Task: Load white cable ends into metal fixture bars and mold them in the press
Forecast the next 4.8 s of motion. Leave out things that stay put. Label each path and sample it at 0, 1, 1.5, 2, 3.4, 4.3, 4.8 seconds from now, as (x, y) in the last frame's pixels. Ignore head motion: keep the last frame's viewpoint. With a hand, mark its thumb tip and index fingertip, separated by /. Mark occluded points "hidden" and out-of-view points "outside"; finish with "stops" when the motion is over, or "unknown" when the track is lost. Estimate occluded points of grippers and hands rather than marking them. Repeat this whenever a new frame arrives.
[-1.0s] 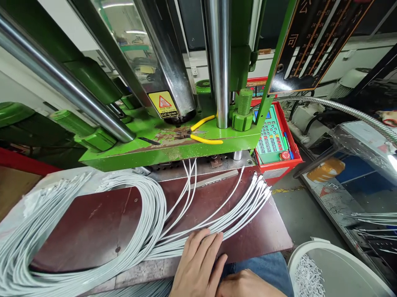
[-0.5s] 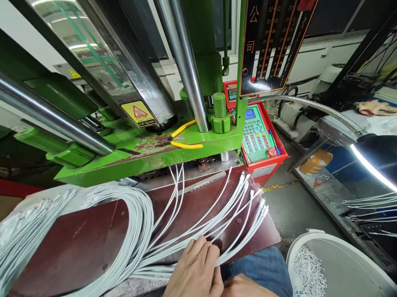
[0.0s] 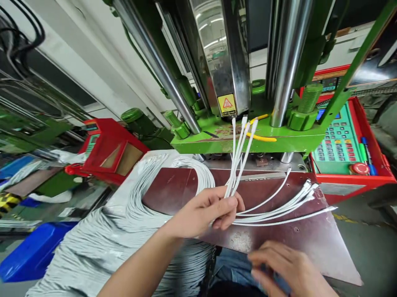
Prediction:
bunch of four white cables: (238, 165) (283, 198) (259, 202) (265, 179) hidden (280, 238) (254, 219)
left hand: (236, 200)/(242, 211) (228, 242)/(236, 224) (219, 226)/(215, 228) (244, 218)/(250, 225) unknown
right hand: (257, 267)/(250, 260) (253, 237)/(251, 190) (270, 243)/(264, 222) (253, 229)/(249, 214) (284, 194)/(275, 189) (277, 220)/(265, 203) (283, 197)/(290, 202)

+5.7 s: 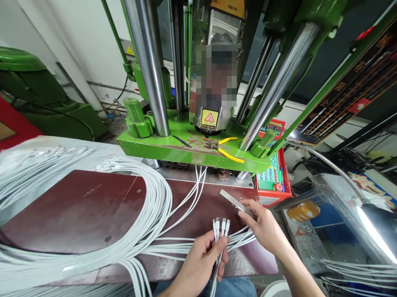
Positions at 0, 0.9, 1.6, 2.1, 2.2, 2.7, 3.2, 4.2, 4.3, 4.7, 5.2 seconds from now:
flat metal fixture bar: (238, 205) (245, 220) (243, 223) (240, 222) (241, 222) (241, 220) (240, 224) (241, 221) (240, 222) (234, 221) (226, 201)
bunch of four white cables: (220, 239) (222, 249) (225, 252) (223, 252) (224, 253) (226, 251) (225, 254) (228, 252) (228, 252) (227, 248) (224, 227)
left hand: (229, 234)/(227, 251) (248, 252)/(240, 266) (243, 248)/(234, 262) (241, 248)/(235, 259) (240, 247)/(234, 258) (239, 241)/(235, 255) (242, 247)/(230, 259) (232, 241)/(228, 247) (234, 243)/(229, 252) (236, 237)/(228, 249) (215, 218)/(211, 226)
right hand: (239, 211)/(238, 204) (246, 224)/(234, 211) (248, 227)/(235, 214) (246, 227)/(234, 214) (246, 227)/(233, 214) (248, 225)/(235, 213) (249, 227)/(235, 217) (251, 226)/(237, 216) (251, 227)/(236, 217) (245, 227)/(233, 215) (236, 212)/(227, 204)

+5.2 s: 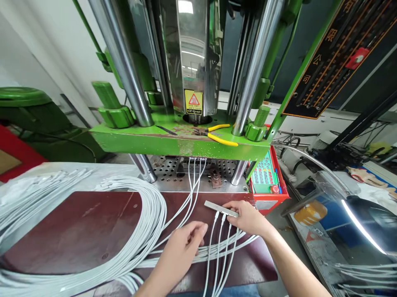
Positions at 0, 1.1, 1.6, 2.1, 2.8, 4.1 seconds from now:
flat metal fixture bar: hidden hidden hidden (200, 178) (221, 220) (241, 234)
bunch of four white cables: (224, 238) (222, 229) stops
bunch of four white cables with molded plugs: (195, 178) (192, 176) (191, 176) (202, 205) (227, 258) (241, 265)
left hand: (208, 226)/(206, 235) (198, 171)/(201, 177) (195, 170)/(200, 175) (207, 205)/(210, 210) (213, 206)/(213, 213) (229, 214)/(227, 228)
right hand: (230, 219)/(222, 211) (207, 160)/(211, 162) unknown

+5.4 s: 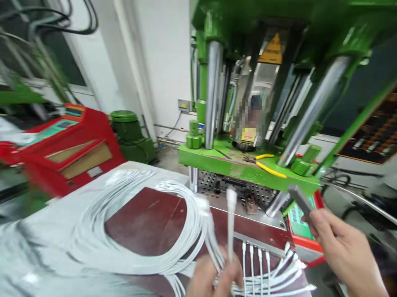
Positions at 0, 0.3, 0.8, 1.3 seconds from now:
flat metal fixture bar: (303, 203) (244, 215) (229, 211) (230, 210)
bunch of four white cables with molded plugs: hidden (164, 187) (179, 190) (179, 190)
right hand: (305, 214)/(307, 225) (243, 220)/(252, 225) (229, 216)/(237, 214) (236, 215)/(241, 211)

